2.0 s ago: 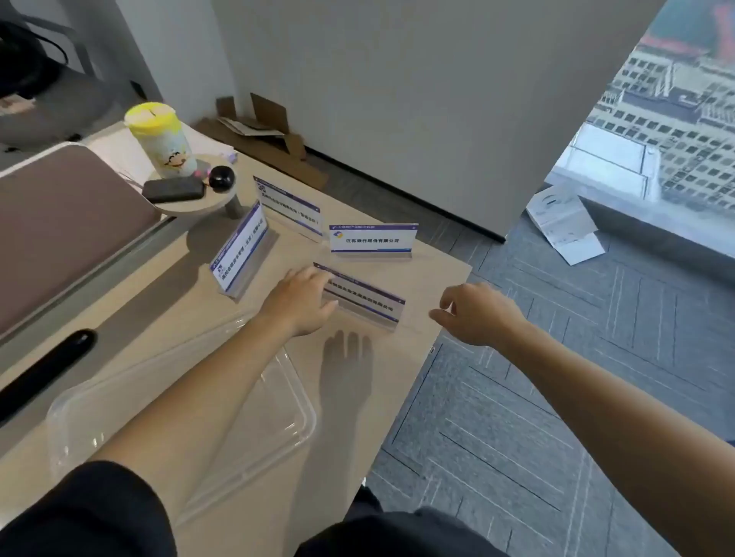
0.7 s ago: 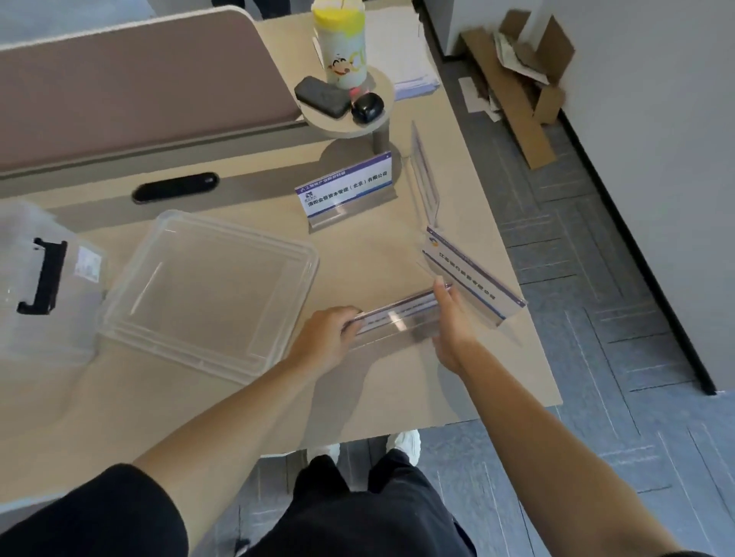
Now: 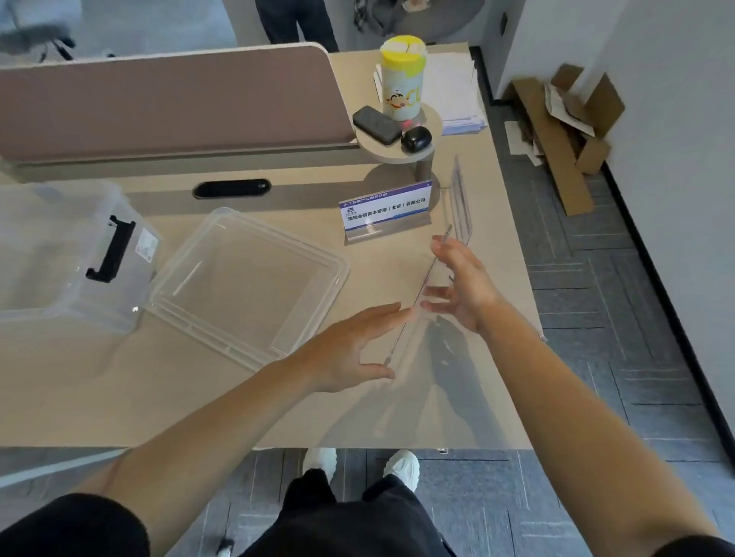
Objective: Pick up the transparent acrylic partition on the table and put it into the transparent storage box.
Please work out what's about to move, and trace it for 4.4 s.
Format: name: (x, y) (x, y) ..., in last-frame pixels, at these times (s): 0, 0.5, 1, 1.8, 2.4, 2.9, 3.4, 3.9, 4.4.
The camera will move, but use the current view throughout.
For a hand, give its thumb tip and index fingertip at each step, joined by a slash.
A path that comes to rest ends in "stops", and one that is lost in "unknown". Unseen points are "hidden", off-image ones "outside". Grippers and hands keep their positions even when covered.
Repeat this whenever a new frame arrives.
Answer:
acrylic name card stand: (418, 301) (323, 256) (9, 271) outside outside (29, 271) (18, 274) (8, 272) outside
left hand: (396, 372)/(415, 305) (293, 372)/(301, 281) outside outside outside outside outside outside outside
right hand: (431, 245)/(429, 241) (308, 192)/(319, 182) outside outside outside outside/(13, 227) outside outside outside

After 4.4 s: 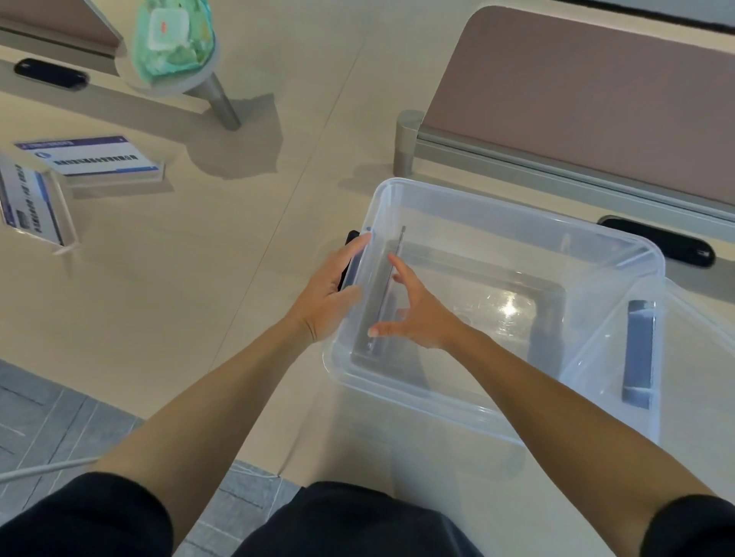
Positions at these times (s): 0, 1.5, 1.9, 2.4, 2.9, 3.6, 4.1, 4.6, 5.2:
left hand: (360, 292)/(375, 238) (539, 411)/(557, 388) outside outside outside outside outside outside outside
right hand: (360, 326)/(383, 252) (691, 529)/(713, 502) outside outside outside outside outside outside outside

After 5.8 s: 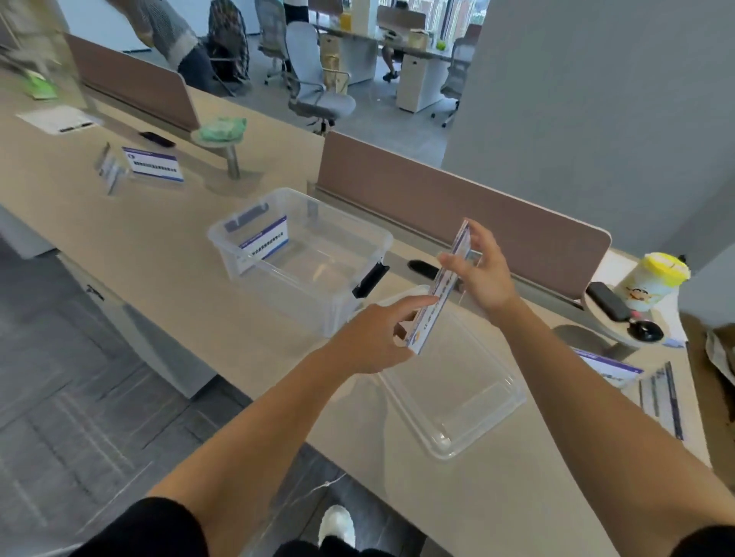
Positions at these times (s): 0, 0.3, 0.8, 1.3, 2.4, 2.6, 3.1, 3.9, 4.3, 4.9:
acrylic name card stand: (440, 287) (404, 245) (329, 213) (320, 232) (293, 262) (293, 258) (284, 255) (277, 248) stops
left hand: (413, 349)/(435, 295) (379, 292)/(397, 244) (291, 247)/(310, 202) (259, 220)/(267, 195) (255, 214)/(262, 196) (253, 218)/(264, 198) (242, 217)/(261, 198) (242, 220)/(261, 201) (243, 215)/(262, 201) (276, 218)/(288, 222)
right hand: (439, 252)/(460, 218) (404, 210)/(424, 193) (323, 175)/(346, 166) (312, 196)/(333, 188) (276, 249)/(305, 234) (269, 247)/(299, 230) (257, 244)/(288, 225) (245, 231)/(281, 216) (246, 232)/(280, 216) (292, 251)/(309, 255)

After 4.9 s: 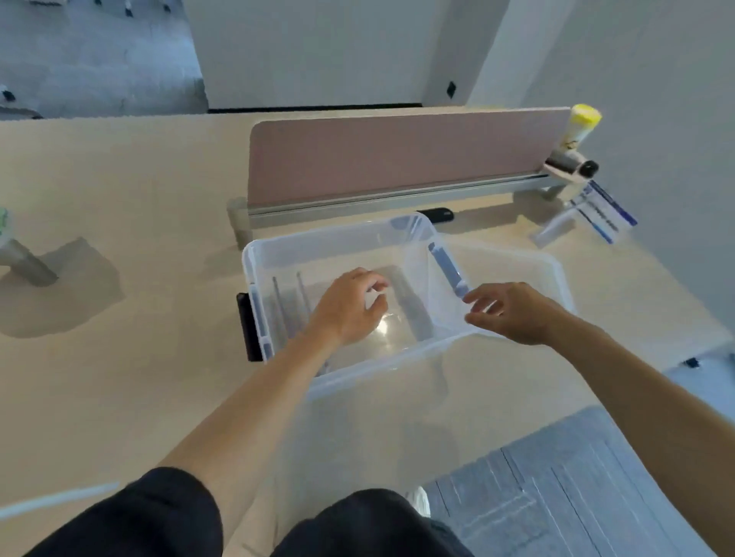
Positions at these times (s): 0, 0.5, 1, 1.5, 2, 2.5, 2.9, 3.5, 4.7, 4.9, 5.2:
acrylic name card stand: (606, 211) (606, 211) (606, 211) (606, 211) (606, 211) (610, 219) (582, 225) (579, 229) (723, 275) (722, 277) (669, 278)
left hand: (381, 298)/(385, 289) (572, 322)/(572, 319) (678, 298)/(679, 297) (667, 249)/(665, 249) (680, 236)/(676, 234) (667, 221)/(645, 227) (640, 216)/(633, 218) (631, 222)/(619, 226) outside outside outside
right hand: (464, 319)/(465, 306) (675, 370)/(668, 358) outside outside (702, 218)/(687, 217) (658, 184)/(638, 192) (609, 181)/(584, 182) (600, 189)/(591, 194) outside outside outside/(731, 217)

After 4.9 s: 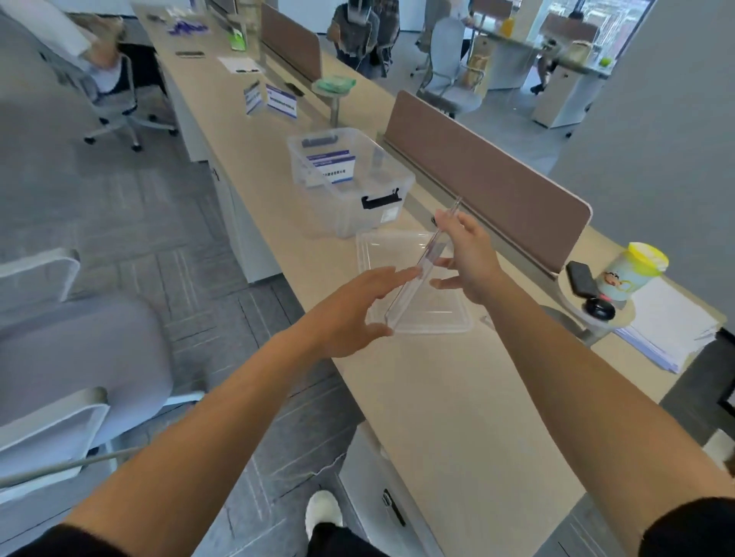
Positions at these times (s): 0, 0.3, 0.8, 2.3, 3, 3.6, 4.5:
acrylic name card stand: (421, 270) (384, 209) (327, 163) (364, 163) (342, 200) (339, 191) (340, 186)
left hand: (395, 329)/(419, 265) (353, 251)/(376, 206) (285, 191)/(302, 153) (318, 136)/(329, 130) (322, 142)/(333, 137) stops
right hand: (436, 212)/(438, 217) (399, 156)/(412, 159) (323, 114)/(336, 119) (361, 114)/(373, 125) (349, 164)/(356, 167) (320, 167)/(349, 164) (320, 165)/(349, 159)

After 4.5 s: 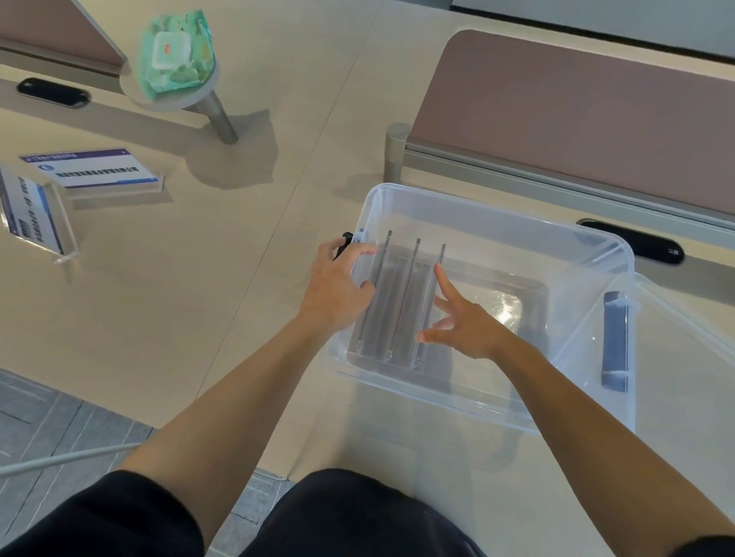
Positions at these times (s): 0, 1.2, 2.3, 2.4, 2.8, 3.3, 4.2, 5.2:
acrylic name card stand: outside outside outside outside outside outside outside (580, 285)
left hand: (365, 283)/(377, 251) outside outside outside outside outside outside (579, 418)/(585, 350)
right hand: (412, 336)/(432, 265) outside outside outside outside outside outside (633, 252)/(603, 211)

